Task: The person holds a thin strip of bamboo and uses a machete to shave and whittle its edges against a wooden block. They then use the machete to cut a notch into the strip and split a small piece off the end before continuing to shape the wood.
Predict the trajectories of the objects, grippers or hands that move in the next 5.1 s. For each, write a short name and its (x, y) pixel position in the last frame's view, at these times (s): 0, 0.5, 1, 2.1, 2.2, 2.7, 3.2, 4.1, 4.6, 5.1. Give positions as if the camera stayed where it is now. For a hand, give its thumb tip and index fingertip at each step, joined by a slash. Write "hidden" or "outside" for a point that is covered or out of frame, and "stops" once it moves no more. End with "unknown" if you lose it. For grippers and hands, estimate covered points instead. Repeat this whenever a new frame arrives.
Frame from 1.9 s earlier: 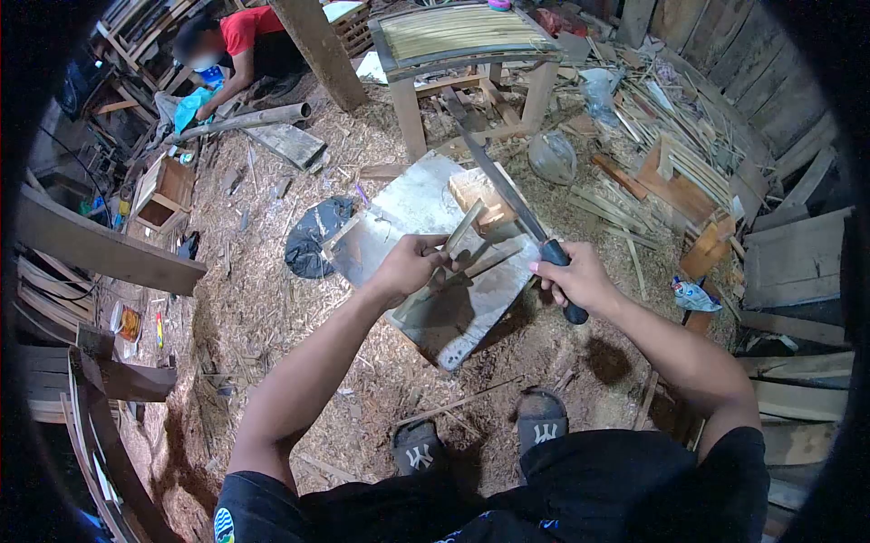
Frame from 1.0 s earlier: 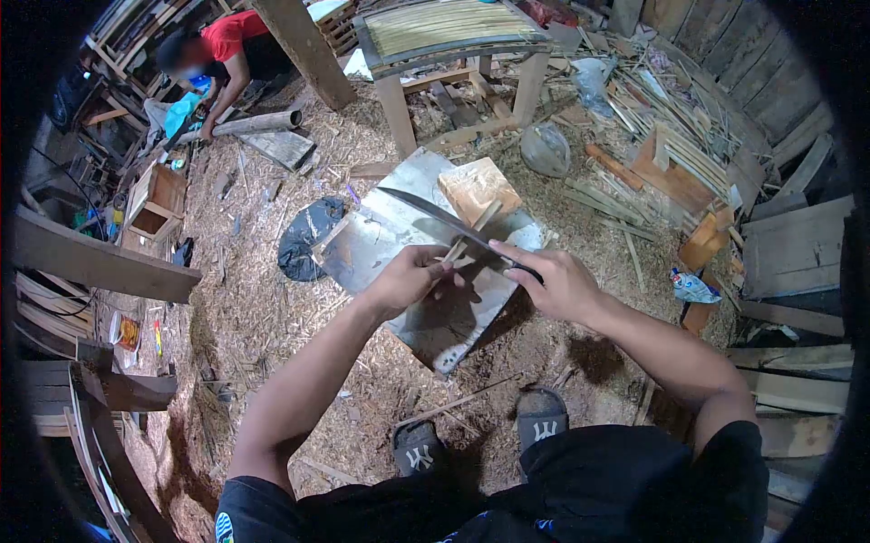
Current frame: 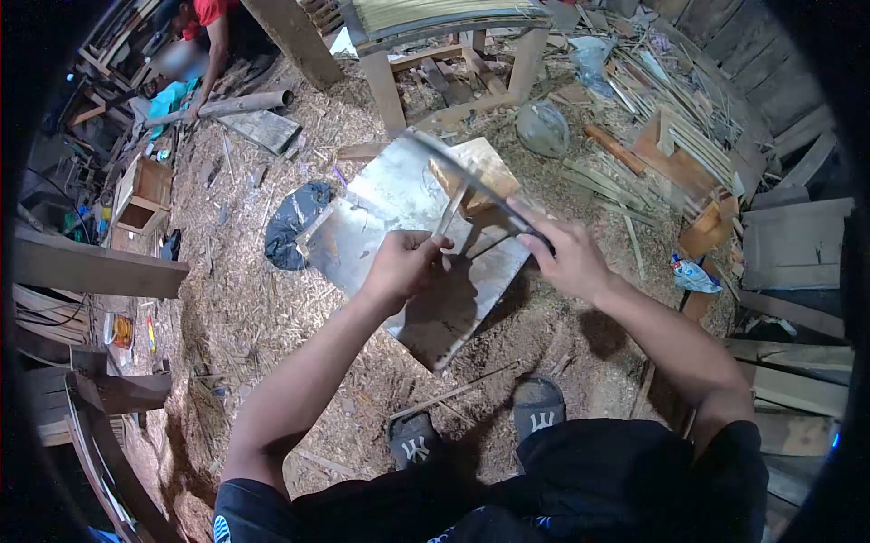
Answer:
black-handled machete: (483, 189) (464, 207) (450, 220) (473, 194) (462, 201) (449, 207) (459, 199) (465, 198) (457, 201) (442, 216)
left hand: (438, 233)/(445, 246) (440, 231)/(451, 245) (440, 227)/(452, 240) (433, 235)/(441, 256) (432, 232)/(440, 257) (426, 237)/(433, 265) (424, 250)/(426, 280) (449, 240)/(445, 238) (442, 235)/(440, 226) (442, 233)/(442, 230)
right hand: (529, 235)/(518, 197) (515, 245)/(535, 241) (517, 249)/(532, 238) (524, 247)/(546, 234) (524, 242)/(545, 230) (518, 243)/(538, 228) (525, 243)/(546, 227) (514, 234)/(538, 236) (505, 229)/(532, 232) (500, 239)/(521, 237)

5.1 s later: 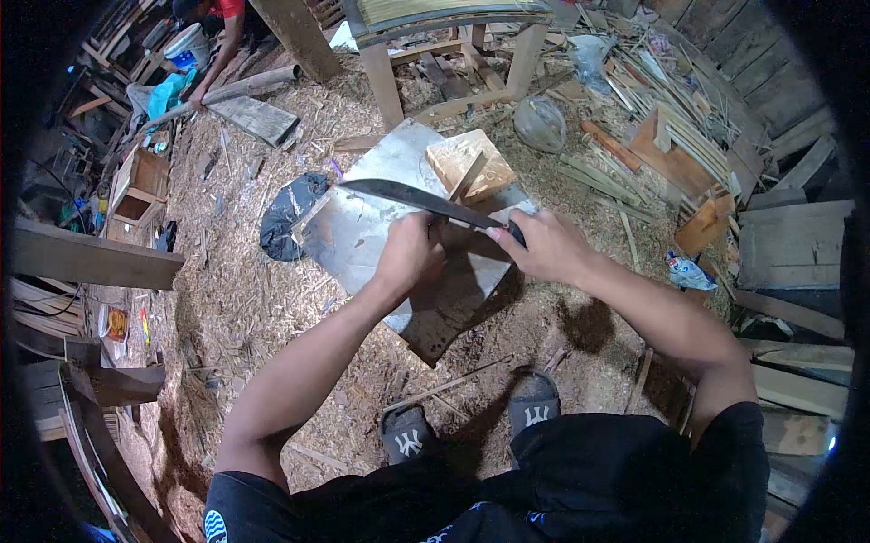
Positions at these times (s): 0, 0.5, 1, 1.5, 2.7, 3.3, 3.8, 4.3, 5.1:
black-handled machete: (438, 205) (468, 173) (472, 171) (471, 186) (462, 198) (449, 204) (457, 192) (465, 191) (508, 103)
thin bamboo strip: (439, 216) (443, 214) (442, 216) (441, 220) (439, 220) (434, 222) (436, 216) (432, 221) (382, 213)
left hand: (437, 222)/(438, 220) (435, 226)/(438, 230) (435, 226)/(438, 236) (436, 230)/(437, 242) (433, 227)/(446, 243) (425, 222)/(435, 234) (426, 219)/(435, 228) (421, 223)/(427, 232) (369, 221)/(386, 232)
right hand: (496, 228)/(517, 228) (510, 208)/(534, 213) (513, 210)/(537, 215) (520, 215)/(544, 223) (514, 217)/(541, 226) (507, 222)/(532, 230) (513, 218)/(538, 227) (519, 211)/(544, 225) (503, 146)/(521, 148)

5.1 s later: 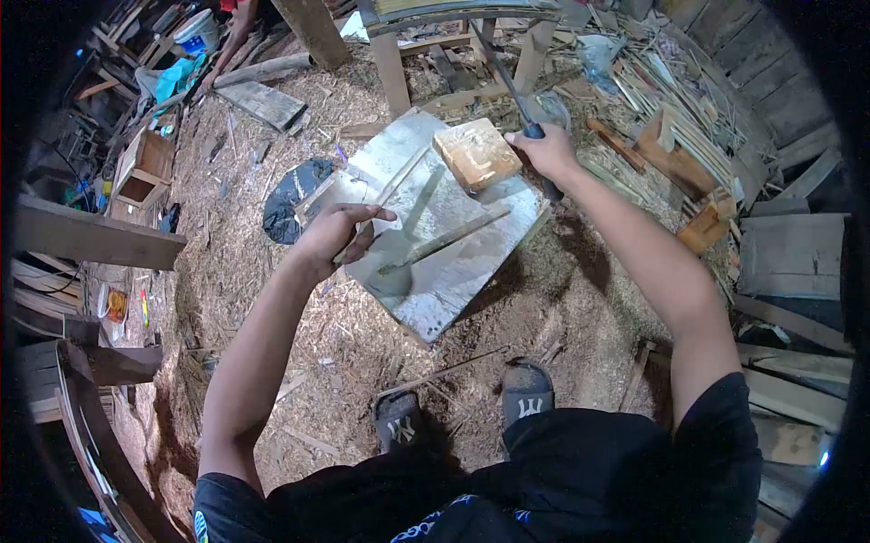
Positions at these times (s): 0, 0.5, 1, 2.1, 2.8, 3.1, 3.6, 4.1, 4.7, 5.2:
black-handled machete: (514, 95) (478, 99) (402, 161) (476, 145) (467, 202) (443, 219) (437, 216) (439, 182) (434, 214) (431, 212)
thin bamboo strip: (385, 195) (347, 214) (302, 238) (286, 201) (371, 223) (383, 218) (395, 216) (385, 220) (386, 225) (393, 227)
square wooden block: (477, 153) (467, 166) (406, 231) (416, 226) stops
left hand: (372, 203)/(388, 214) (333, 223)/(350, 233) (286, 252)/(297, 236) (243, 165)/(262, 210) (278, 176)/(327, 233) (226, 211)/(304, 248) (318, 213)/(320, 256) (314, 197)/(311, 256) (310, 198)/(317, 262) (319, 193)/(330, 250)
right hand: (507, 136)/(525, 140) (484, 147)/(496, 141) (427, 214)/(452, 210) (483, 201)/(497, 212) (484, 255)/(494, 270) (484, 270)/(480, 253) (483, 271)/(467, 228) (491, 261)/(475, 215) (488, 276)/(466, 236) (484, 275)/(467, 233)

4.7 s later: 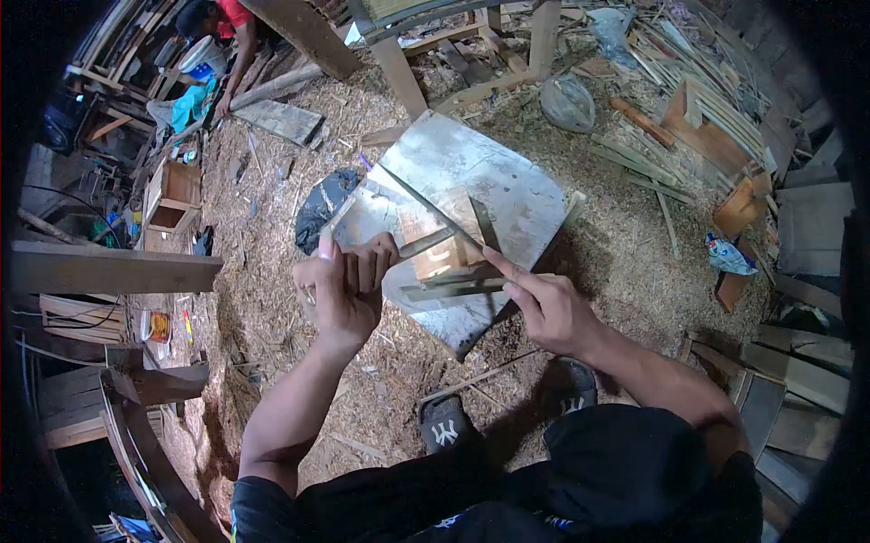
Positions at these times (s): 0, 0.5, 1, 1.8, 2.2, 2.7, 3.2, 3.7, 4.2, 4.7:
black-handled machete: (455, 228) (451, 227) (450, 229) (460, 219) (469, 191) (458, 226) (480, 205) (450, 232) (460, 229) (495, 223)
thin bamboo strip: (401, 252) (408, 254) (407, 253) (411, 254) (392, 245) (428, 268) (420, 268) (415, 266) (422, 257) (428, 251)
left hand: (318, 237)/(338, 294) (327, 231)/(349, 283) (326, 235)/(349, 279) (322, 248)/(356, 300) (258, 263)/(344, 287) (321, 358)/(401, 342) (308, 349)/(389, 335) (299, 335)/(378, 331) (300, 317)/(381, 316) (300, 302)/(383, 306)
right hand: (516, 288)/(491, 248) (512, 287)/(490, 245) (512, 282)/(486, 240) (529, 284)/(508, 241) (549, 243)/(521, 207) (546, 285)/(520, 243) (540, 274)/(513, 231) (543, 287)/(520, 247) (540, 289)/(519, 249) (558, 278)/(535, 241)

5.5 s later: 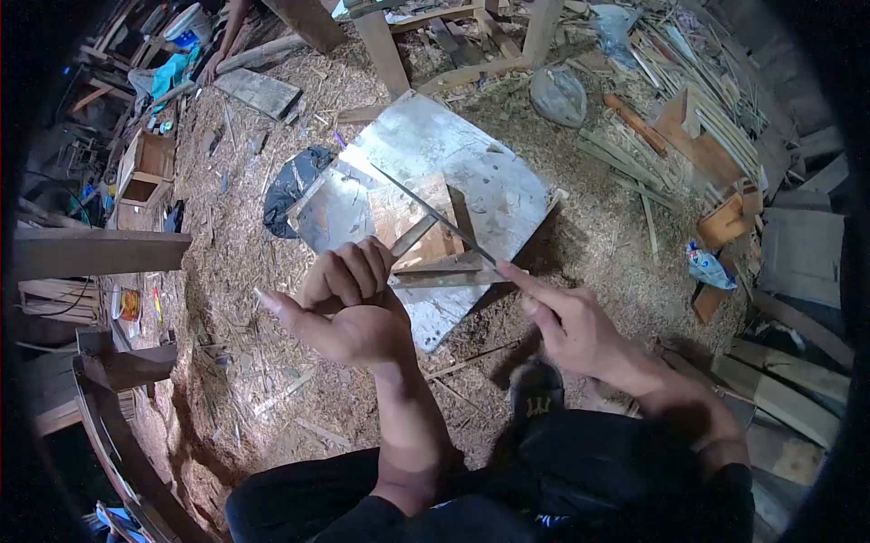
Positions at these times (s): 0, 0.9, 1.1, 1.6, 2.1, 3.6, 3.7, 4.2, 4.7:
black-handled machete: (451, 227) (482, 206) (457, 233) (476, 238) (461, 233) (510, 207) (492, 218) (468, 224) (460, 213)
thin bamboo strip: (394, 251) (396, 249) (398, 248) (400, 250) (400, 252) (380, 262) (383, 260) (373, 251) (374, 267)
left hand: (251, 301)/(343, 308) (257, 289)/(340, 303) (259, 285)/(344, 302) (261, 284)/(349, 298) (262, 297)/(345, 308) (263, 292)/(322, 310) (260, 303)/(325, 312) (261, 300)/(321, 292) (250, 343)/(309, 333)
right hand: (531, 303)/(506, 258) (543, 295)/(526, 243) (531, 305)/(512, 260) (534, 302)/(514, 261) (531, 302)/(514, 259) (564, 281)/(542, 242) (548, 284)/(530, 242) (521, 286)/(504, 248) (512, 272)/(497, 232)

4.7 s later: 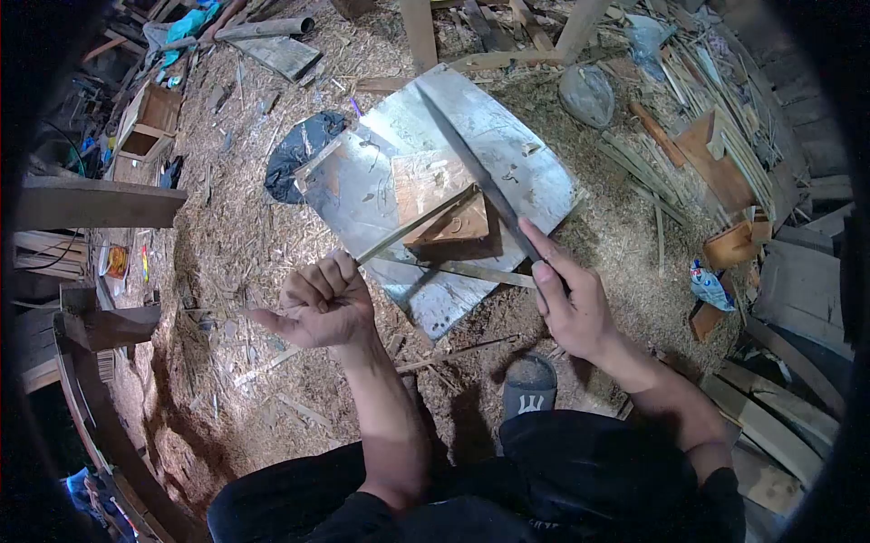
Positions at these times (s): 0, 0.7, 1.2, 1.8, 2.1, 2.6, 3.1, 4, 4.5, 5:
black-handled machete: (493, 194) (502, 203) (519, 193) (569, 173) (566, 169) (584, 190) (597, 217) (610, 228) (605, 231) (607, 240)
thin bamboo strip: (390, 240) (385, 241) (384, 241) (405, 241) (429, 247) (456, 234) (422, 231) (404, 201) (399, 201) (379, 204)
left hand: (242, 312)/(310, 306) (236, 323)/(310, 306) (235, 327)/(306, 309) (245, 275)/(303, 290) (263, 253)/(320, 277) (345, 214)/(363, 180) (389, 165)/(389, 165) (437, 155)/(410, 157) (348, 242)/(338, 233) (327, 237)/(326, 235)
right hand: (541, 263)/(528, 220) (542, 252)/(518, 226) (559, 242)/(535, 205) (547, 235)/(553, 233) (541, 213)/(545, 212) (553, 229)/(557, 221) (569, 240)/(569, 236) (585, 247)/(583, 243) (580, 250)/(579, 248) (592, 274)/(591, 273)

